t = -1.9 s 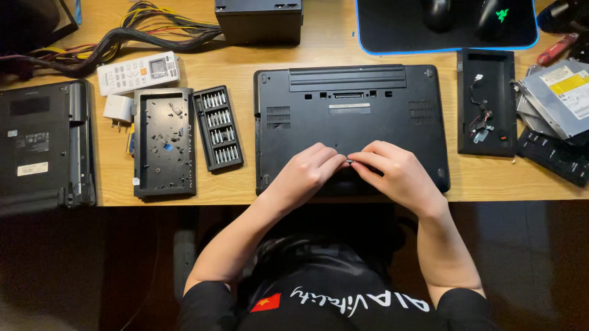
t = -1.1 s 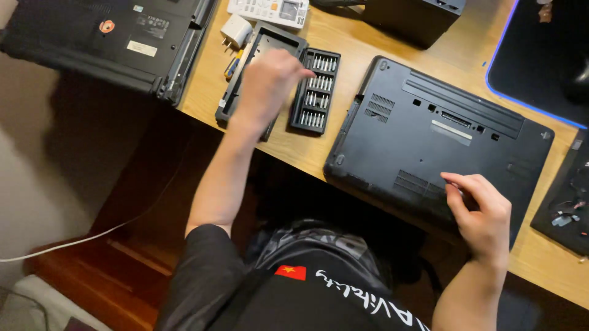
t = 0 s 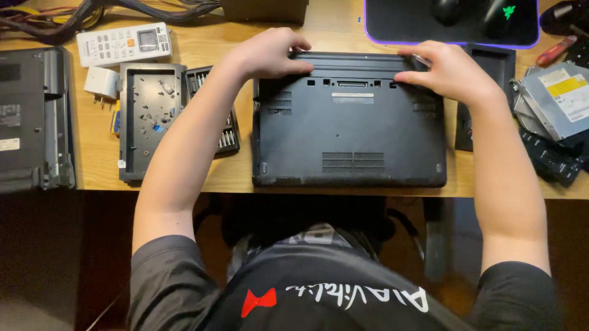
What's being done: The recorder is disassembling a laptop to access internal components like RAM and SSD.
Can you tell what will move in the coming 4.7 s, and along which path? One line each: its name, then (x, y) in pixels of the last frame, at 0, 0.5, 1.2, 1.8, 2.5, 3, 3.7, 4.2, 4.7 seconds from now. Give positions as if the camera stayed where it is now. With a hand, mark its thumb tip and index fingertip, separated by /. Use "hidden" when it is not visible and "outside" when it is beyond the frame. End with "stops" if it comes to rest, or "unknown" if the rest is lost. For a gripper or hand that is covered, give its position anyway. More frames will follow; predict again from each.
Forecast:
long black laptop battery: (352, 66) (354, 57) (404, 55) (508, 126) outside hidden hidden hidden hidden
silver precision screwdriver: (421, 61) (411, 39) (455, 78) (570, 124) outside hidden hidden (359, 94) (368, 87)
left hand: (307, 71)/(305, 45) (312, 60)/(310, 41) (359, 45)/(373, 20) (413, 152)/(437, 114) (394, 168)/(403, 139) (384, 194)/(400, 159) (317, 167)/(316, 132) (350, 197)/(363, 157) (351, 198)/(360, 158)
right hand: (398, 81)/(401, 54) (393, 64)/(403, 43) (439, 95)/(452, 71) (494, 179)/(486, 160) outside unknown

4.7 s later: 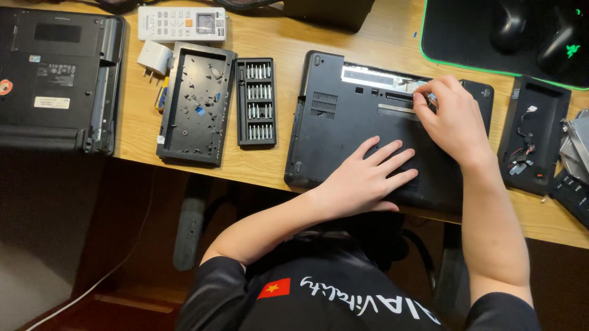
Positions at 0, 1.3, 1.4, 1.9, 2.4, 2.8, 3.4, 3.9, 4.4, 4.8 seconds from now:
silver precision screwdriver: (431, 101) (490, 135) (490, 139) (491, 140) (453, 154) (386, 150) (382, 163) (234, 86) (234, 85) (243, 102)
left hand: (394, 210)/(412, 171) (416, 120)/(423, 85) (416, 104)/(416, 84) (420, 92)/(415, 85) (429, 168)/(432, 155) (374, 157)/(378, 145) (377, 171)/(382, 159) (240, 101)/(230, 84) (241, 96)/(234, 85) (338, 125)/(335, 97)
right hand: (416, 96)/(419, 93) (490, 140)/(491, 127) (492, 146)/(491, 133) (493, 146)/(493, 132) (457, 154)/(461, 146) (441, 140)/(426, 140) (405, 157)/(395, 153) (407, 151)/(407, 137) (401, 152)/(398, 144) (417, 157)/(415, 149)

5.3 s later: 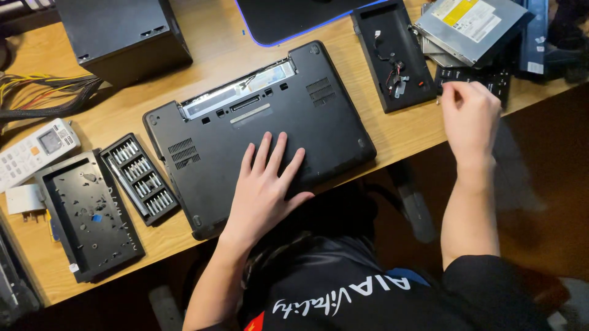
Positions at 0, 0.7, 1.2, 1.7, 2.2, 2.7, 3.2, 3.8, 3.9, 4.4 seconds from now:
yellow-handled flathead screwdriver: (52, 228) (52, 228) (52, 228) (52, 228) (52, 228) (43, 216) (26, 238) (274, 155) (276, 156) (283, 158)
left hand: (309, 195)/(299, 149) (308, 194)/(300, 148) (305, 192)/(297, 149) (267, 207)/(250, 169) (122, 202)/(114, 197) (41, 224)/(34, 221) (42, 243)/(26, 238) (272, 169)/(266, 156) (275, 170)/(271, 158) (279, 173)/(275, 160)
right hand: (443, 87)/(445, 86) (426, 101)/(431, 92) (387, 117)/(400, 102) (332, 156)/(328, 135) (276, 140)/(266, 113) (272, 141)/(260, 114) (309, 120)/(302, 99) outside outside outside

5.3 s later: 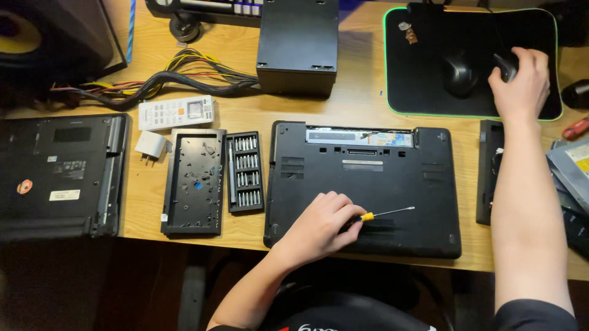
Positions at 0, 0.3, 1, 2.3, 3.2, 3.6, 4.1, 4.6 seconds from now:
yellow-handled flathead screwdriver: (367, 217) (367, 215) (364, 211) (466, 145) (536, 192) (531, 192) (532, 221) (532, 251)
left hand: (358, 226)/(362, 215) (359, 225)/(361, 214) (358, 221)/(361, 206) (400, 253)/(420, 216) (445, 255)/(460, 240) (448, 247)/(453, 238) (447, 247)/(456, 240) (451, 248)/(461, 234)
right hand: (502, 77)/(515, 58) (501, 78)/(513, 61) (513, 88)/(510, 83) (470, 150)/(468, 143) (462, 183)/(465, 181) (460, 188)/(461, 186) (462, 208)/(463, 202) (466, 240)/(468, 230)

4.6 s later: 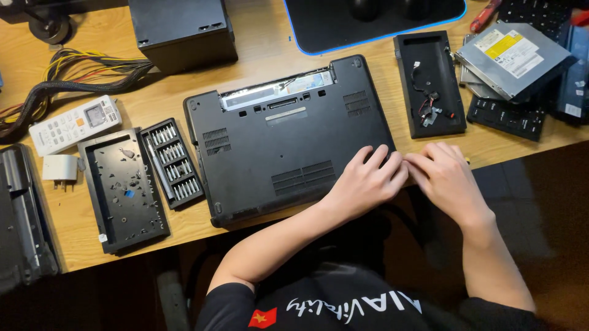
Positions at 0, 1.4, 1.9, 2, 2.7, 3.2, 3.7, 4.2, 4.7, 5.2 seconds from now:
black laptop bottom cover: (293, 144) (293, 144) (293, 144) (293, 144) (293, 144) (293, 144) (293, 144) (293, 144) (280, 146) (356, 70)
yellow-handled flathead screwdriver: (463, 160) hidden hidden hidden (358, 234) (329, 244) (308, 251) (284, 262) (354, 185) (426, 155)
left hand: (393, 180)/(398, 164) (336, 193)/(332, 172) (334, 195)/(331, 178) (334, 195)/(331, 178) (291, 206)/(280, 184) (273, 214)/(274, 189) (249, 220)/(247, 197) (215, 230)/(213, 199) (195, 206)/(191, 186) (234, 178)/(224, 159)
right hand: (409, 168)/(408, 159) (382, 187)/(374, 190) (380, 187)/(376, 191) (378, 191)/(372, 197) (344, 199)/(333, 207) (316, 211)/(307, 220) (292, 217)/(285, 228) (264, 239)/(259, 252) (344, 204)/(344, 169) (407, 129)/(408, 121)

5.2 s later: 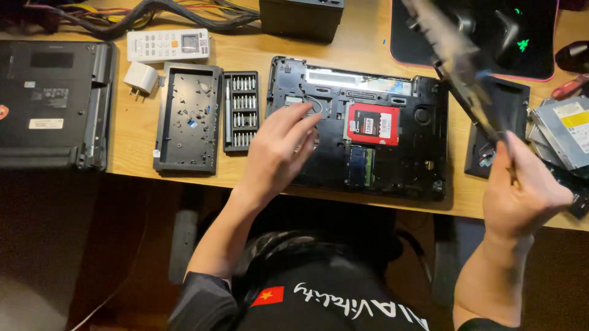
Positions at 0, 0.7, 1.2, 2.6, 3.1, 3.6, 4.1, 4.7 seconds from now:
black laptop bottom cover: (465, 74) (515, 102) (422, 113) outside outside stops
yellow-handled flathead screwdriver: (512, 173) (506, 191) (446, 190) outside (567, 197) (513, 183) (454, 167) (453, 168)
left hand: (311, 134)/(313, 112) (334, 158)/(332, 132) (310, 143)/(315, 132) (322, 138)/(330, 132) (340, 155)/(348, 143) (276, 128)/(268, 108) (281, 128)/(278, 110) (292, 128)/(287, 106)
right hand: (502, 143)/(506, 136) (506, 161)/(510, 166) (449, 166)/(434, 177) outside unknown

